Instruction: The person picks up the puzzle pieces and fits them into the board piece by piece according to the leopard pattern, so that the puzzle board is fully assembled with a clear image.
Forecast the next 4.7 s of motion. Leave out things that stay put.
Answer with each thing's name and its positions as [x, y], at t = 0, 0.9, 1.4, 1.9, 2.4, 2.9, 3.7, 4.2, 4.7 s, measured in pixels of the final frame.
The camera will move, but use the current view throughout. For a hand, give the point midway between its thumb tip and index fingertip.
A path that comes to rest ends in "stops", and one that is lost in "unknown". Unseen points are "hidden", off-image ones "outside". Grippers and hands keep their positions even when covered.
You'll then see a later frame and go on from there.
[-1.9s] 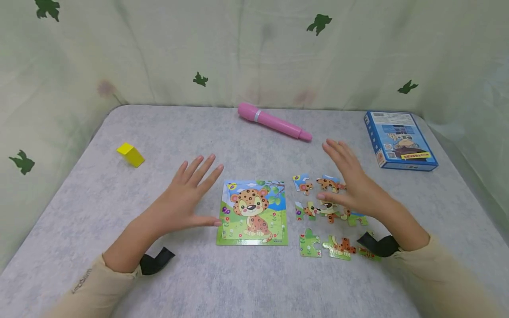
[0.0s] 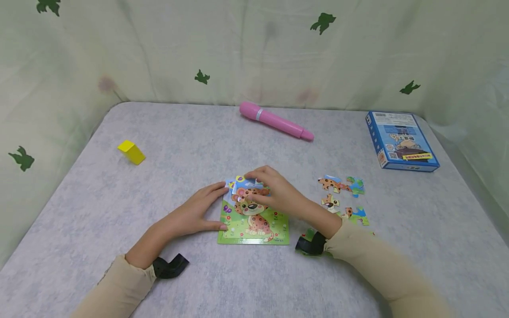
puzzle piece with sun and leopard ear: [244, 185] [237, 191] stops
puzzle piece with spotted leopard forehead: [332, 184] [332, 184] [332, 184] [332, 184] [332, 184] [331, 182] [318, 175] [262, 184] [251, 192]
right hand: [239, 188] [234, 191] [232, 190] [265, 172] [318, 170] [325, 178] [313, 177] [258, 185] [251, 192]

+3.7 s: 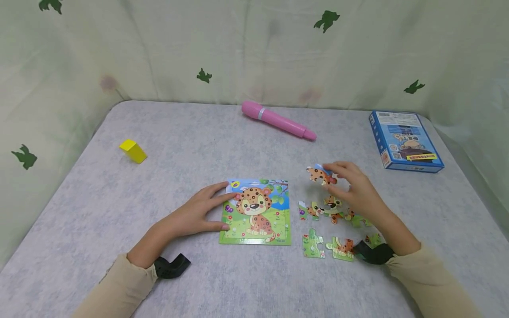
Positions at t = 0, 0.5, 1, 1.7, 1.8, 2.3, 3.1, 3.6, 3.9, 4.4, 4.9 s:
puzzle piece with spotted leopard forehead: [321, 175] [264, 184] [253, 192] stops
puzzle piece with blue sky and leaves: [358, 186] [358, 186] [358, 186] [358, 186] [358, 186] [358, 186] [358, 186] [358, 187] [357, 183] [303, 183] [276, 193]
right hand: [315, 177] [260, 185] [253, 192] [249, 193] [250, 193] [299, 172] [351, 182] [351, 186] [350, 183] [299, 183] [270, 192]

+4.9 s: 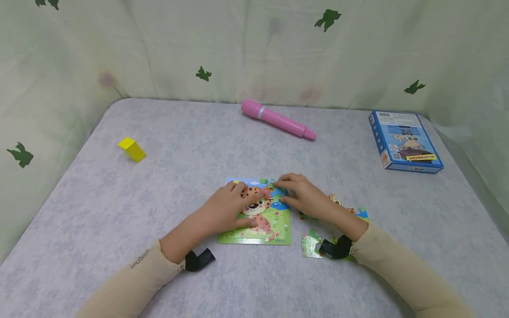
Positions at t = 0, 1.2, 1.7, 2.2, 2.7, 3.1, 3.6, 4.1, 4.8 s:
puzzle piece with butterfly and leopard cheek: [309, 210] [309, 210] [309, 210] [309, 210] [308, 209] [297, 205] [245, 210] [237, 208] [237, 208]
left hand: [255, 208] [257, 211] [242, 202] [220, 209] unknown
right hand: [269, 192] [267, 194] [295, 189] [305, 205] [304, 209] [293, 208] [245, 210] [234, 209] [233, 207]

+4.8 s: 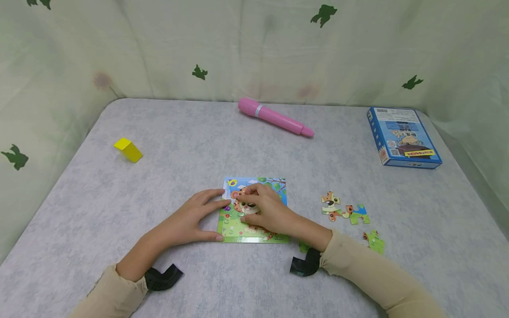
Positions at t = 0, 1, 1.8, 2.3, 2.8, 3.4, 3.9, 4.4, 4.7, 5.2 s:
puzzle piece with leopard nose: [331, 204] [331, 204] [331, 206] [317, 202] [266, 211] [253, 210] stops
right hand: [231, 207] [320, 196] [325, 206] [312, 202] [264, 206] [249, 207] [247, 207] [275, 198] [319, 198] [343, 206]

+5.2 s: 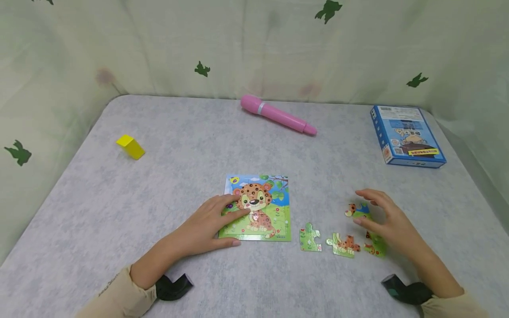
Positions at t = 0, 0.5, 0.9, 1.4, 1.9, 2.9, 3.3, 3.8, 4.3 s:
puzzle piece with cheek, sky and grass: [360, 210] [359, 212] [358, 213] [340, 205] [285, 206] [273, 206] stops
left hand: [239, 226] [238, 225] [238, 226] [241, 224] [245, 225] [253, 221] [240, 215] [222, 219] [221, 220]
right hand: [346, 205] [346, 211] [344, 211] [327, 205] [274, 206] [261, 206] [285, 211] [302, 232] [304, 235]

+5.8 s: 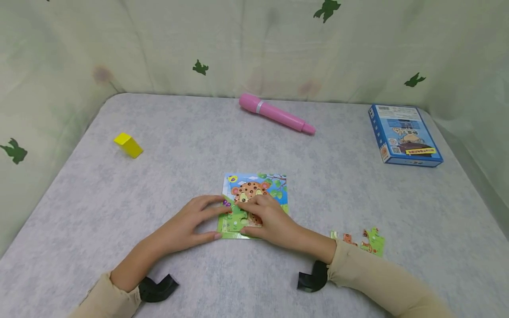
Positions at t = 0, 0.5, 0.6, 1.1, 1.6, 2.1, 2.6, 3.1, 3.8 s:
puzzle piece with leopard body: [345, 238] [345, 238] [345, 238] [345, 238] [345, 238] [345, 238] [345, 238] [342, 242] [283, 223]
right hand: [231, 218] [228, 218] [228, 218] [229, 220] [255, 209] [318, 219] [329, 238] [330, 243] [273, 224]

